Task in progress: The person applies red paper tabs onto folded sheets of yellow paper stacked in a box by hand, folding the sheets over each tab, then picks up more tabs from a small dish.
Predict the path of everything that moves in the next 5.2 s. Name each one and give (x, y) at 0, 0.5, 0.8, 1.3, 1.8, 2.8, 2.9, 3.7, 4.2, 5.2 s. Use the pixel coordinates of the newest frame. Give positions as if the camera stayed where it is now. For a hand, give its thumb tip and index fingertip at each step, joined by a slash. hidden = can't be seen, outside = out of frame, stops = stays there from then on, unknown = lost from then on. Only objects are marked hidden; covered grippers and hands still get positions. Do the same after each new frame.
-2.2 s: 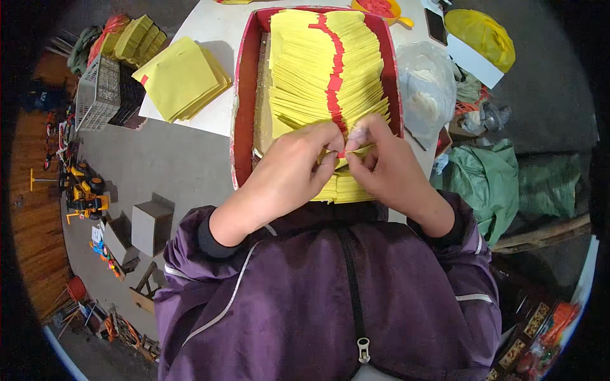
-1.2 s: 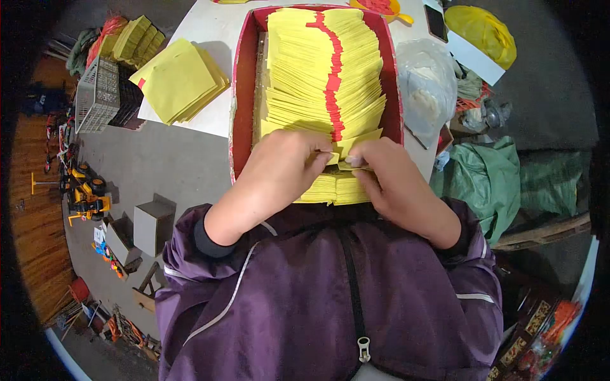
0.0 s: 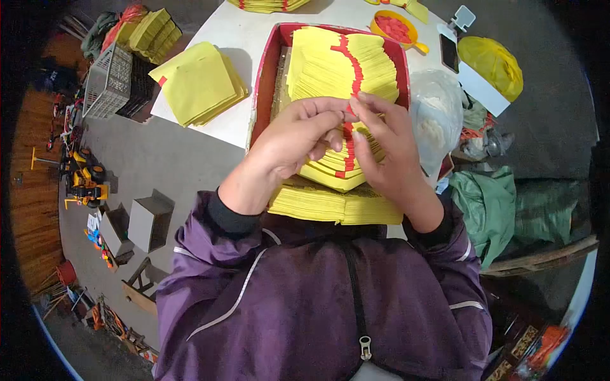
folded yellow paper sheet: (338, 182) (338, 182) (345, 184) (353, 183) (352, 186) (347, 185) hidden hidden hidden hidden
folded yellow paper sheet: hidden hidden hidden hidden hidden (343, 195) (343, 189) (349, 182) (349, 185) (341, 183)
small red paper tab: (352, 110) (373, 116) (372, 128) (355, 174) (350, 181) (344, 181) hidden hidden hidden hidden
left hand: (346, 111)/(350, 113) (350, 116)/(349, 114) (312, 171)/(311, 163) (333, 189)/(339, 179) (332, 185)/(337, 178) (332, 175)/(330, 168) (330, 182)/(331, 173) (331, 177)/(334, 171) (335, 181)/(334, 181) (320, 153)/(319, 146)
right hand: (359, 138)/(351, 108) (379, 121)/(372, 99) (377, 137)/(371, 126) (377, 177)/(364, 175) (364, 183)/(362, 166) (360, 203)/(357, 198) (359, 197)/(358, 192) (366, 197)/(364, 180) (355, 185)/(354, 163) (398, 139)/(396, 119)

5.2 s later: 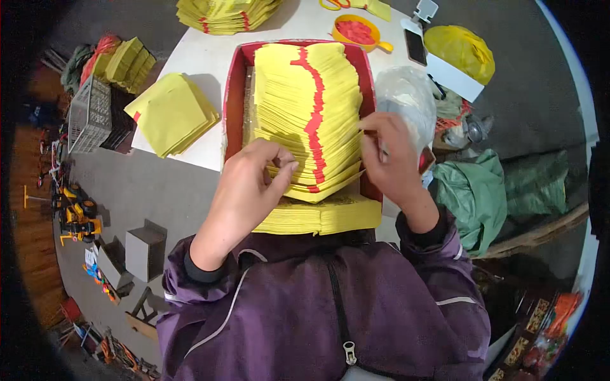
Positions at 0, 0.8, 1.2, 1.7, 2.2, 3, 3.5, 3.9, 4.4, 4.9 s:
small red paper tab: hidden (313, 128) (334, 131) (324, 165) (326, 171) (322, 192) (321, 186) (319, 192) (312, 188) hidden
left hand: (287, 169)/(285, 162) (307, 138)/(312, 131) (302, 134)/(299, 121) (287, 198)/(286, 192) (298, 196)/(301, 190) (312, 199)/(314, 192) (307, 199)/(309, 191) (308, 198)/(310, 193) (299, 192)/(300, 183) (302, 194)/(303, 190)
right hand: (364, 143)/(359, 124) (329, 148)/(320, 125) (336, 135)/(329, 124) (336, 175)/(331, 162) (337, 190)/(329, 168) (337, 189)/(327, 181) (334, 194)/(330, 177) (334, 202)/(333, 184) (335, 202)/(328, 197) (339, 207)/(332, 192)

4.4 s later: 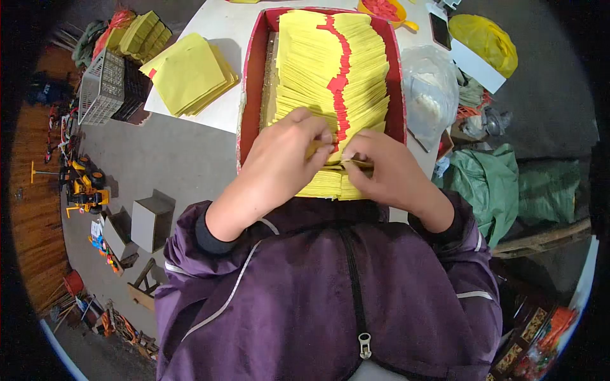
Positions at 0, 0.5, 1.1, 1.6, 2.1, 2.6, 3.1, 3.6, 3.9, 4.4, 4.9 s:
folded yellow paper sheet: (337, 165) (343, 155) (345, 153) (335, 157) (335, 157) (335, 158) (337, 160) (343, 157) stops
small red paper tab: hidden hidden (341, 84) (333, 83) (346, 83) (365, 116) (359, 141) (344, 141) (343, 158) (342, 153) (344, 151)
left hand: (321, 151)/(323, 141) (323, 154)/(325, 150) (324, 156)/(327, 153) (317, 92)/(322, 96) (332, 88)/(336, 92) (302, 150)/(301, 139) (303, 162)/(303, 149) (321, 165)/(322, 154) (331, 164)/(330, 156) (330, 162)/(332, 156) (327, 161)/(334, 148)
right hand: (357, 167)/(351, 160) (362, 171)/(356, 154) (349, 125)/(344, 105) (342, 110)/(334, 80) (360, 96)/(354, 78) (366, 126)/(362, 122) (370, 140)/(363, 130) (362, 148)/(349, 140) (365, 157)/(350, 155) (362, 161)/(351, 151) (352, 159)/(354, 133)

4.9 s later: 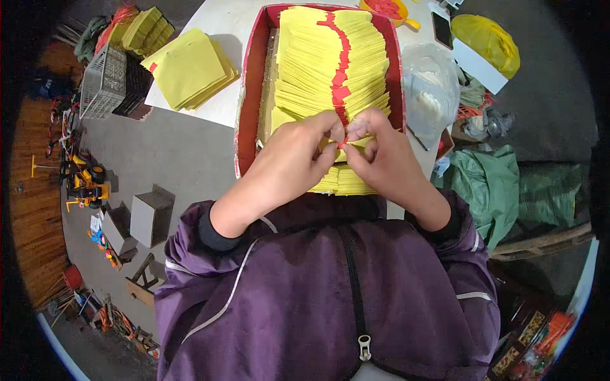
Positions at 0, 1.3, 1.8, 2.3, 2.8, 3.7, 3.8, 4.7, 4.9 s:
folded yellow paper sheet: (343, 152) (335, 149) (344, 142) (344, 142) (340, 132) hidden hidden hidden hidden
left hand: (325, 155)/(332, 142) (314, 155)/(314, 143) (294, 147)/(295, 127) (300, 131)/(303, 108) (301, 118)/(307, 88) (322, 154)/(327, 144) (321, 147)/(324, 141) (325, 131)/(327, 132) (319, 96)/(322, 95)
right hand: (350, 154)/(352, 128) (353, 164)/(351, 159) (431, 144)/(443, 129) (423, 138)/(431, 125) (394, 150)/(386, 134) (358, 161)/(356, 146) (359, 166)/(357, 149) (350, 113)/(345, 86) (346, 112)/(336, 83)

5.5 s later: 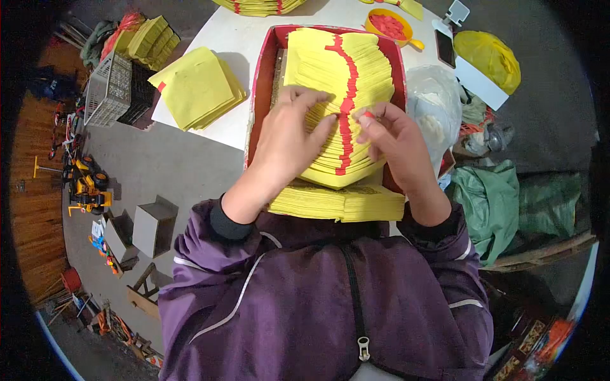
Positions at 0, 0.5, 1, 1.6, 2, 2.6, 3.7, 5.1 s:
folded yellow paper sheet: hidden hidden hidden hidden hidden hidden (343, 187) (353, 176)
small red paper tab: (367, 115) (356, 156) (337, 153) (335, 151) (345, 173) (342, 165) (341, 170) hidden
left hand: (328, 120)/(328, 105) (312, 182)/(312, 169) (306, 185)/(307, 170) (318, 184)/(320, 167) (329, 184)/(330, 177) (326, 181)/(328, 175) (323, 183)/(327, 167) (335, 181)/(337, 172)
right hand: (361, 128)/(358, 117) (363, 163)/(360, 151) (351, 177)/(337, 160) (348, 167)/(339, 153) (363, 180)/(353, 172) (357, 176)/(355, 159) (356, 192)/(354, 184) (399, 156)/(406, 133)

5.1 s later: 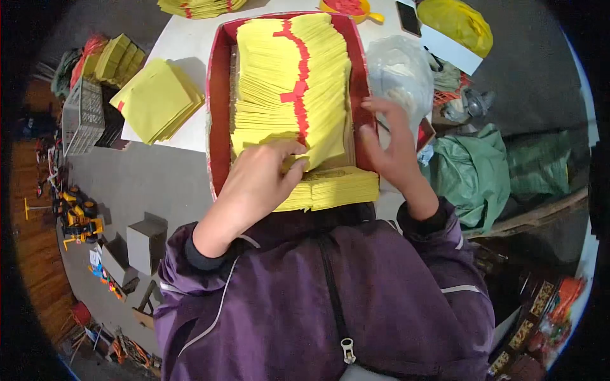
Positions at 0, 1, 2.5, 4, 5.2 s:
folded yellow paper sheet: (313, 160) (298, 167) (308, 162) (304, 166) hidden
folded yellow paper sheet: hidden hidden hidden (307, 181) (309, 164)
small red paper tab: (300, 88) (295, 89) (310, 157) (301, 154) hidden
left hand: (296, 169)/(298, 159) (275, 127)/(275, 121) (302, 171)/(302, 161) (287, 167)/(286, 155) (296, 170)/(295, 170)
right hand: (365, 132)/(368, 106) (311, 100)/(299, 86) (331, 149)/(319, 154) (330, 181)/(321, 178) (321, 159)/(310, 134)

